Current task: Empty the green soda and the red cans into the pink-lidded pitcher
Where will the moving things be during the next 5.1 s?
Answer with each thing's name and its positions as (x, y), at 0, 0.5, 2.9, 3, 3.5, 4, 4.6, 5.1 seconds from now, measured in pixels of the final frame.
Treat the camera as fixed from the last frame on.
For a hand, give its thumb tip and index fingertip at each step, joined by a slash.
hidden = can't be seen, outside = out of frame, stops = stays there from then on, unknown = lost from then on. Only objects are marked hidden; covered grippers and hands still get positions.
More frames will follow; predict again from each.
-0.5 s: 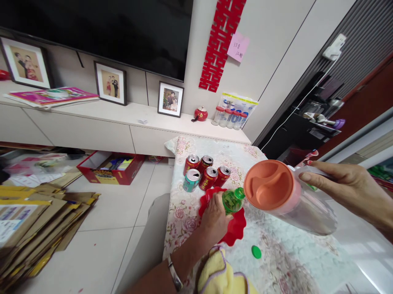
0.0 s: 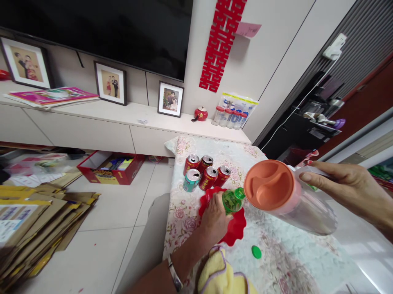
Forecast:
clear pitcher with pink lid: (292, 198) hidden (278, 191) (276, 193) (276, 201) (292, 201) stops
green bottle cap: (257, 252) (257, 252) (257, 252) (257, 252) (257, 252) (257, 252) (260, 247) (252, 197)
left hand: (229, 218)/(227, 195) (229, 218)/(227, 195) (225, 217)/(224, 195) (225, 217)/(224, 195) (225, 215)/(223, 194) (227, 216)/(222, 194) (241, 222)/(221, 187) (240, 208)/(235, 192)

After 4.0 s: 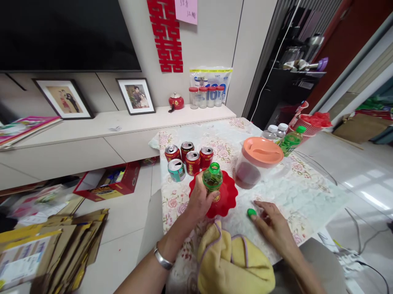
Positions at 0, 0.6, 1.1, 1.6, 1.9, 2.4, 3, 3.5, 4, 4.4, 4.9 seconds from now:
green plastic soda bottle: (212, 180) (212, 181) (216, 178) (219, 181) (220, 181) (218, 180) stops
green bottle cap: (251, 213) (252, 209) (224, 168) (216, 171) (219, 171) (217, 170) (215, 173) (215, 169) stops
left hand: (215, 192)/(208, 174) (226, 194)/(204, 168) (224, 181)/(217, 168) (228, 184)/(220, 173) (229, 183)/(221, 174) (228, 180)/(220, 173) (228, 182)/(220, 171) (224, 183)/(217, 169) stops
right hand: (252, 215)/(253, 204) (249, 209)/(247, 205) (224, 169)/(218, 164) (215, 170)/(214, 175) (216, 171)/(214, 171) (214, 171)/(215, 174) (218, 172)/(212, 177) (217, 168)/(216, 174) stops

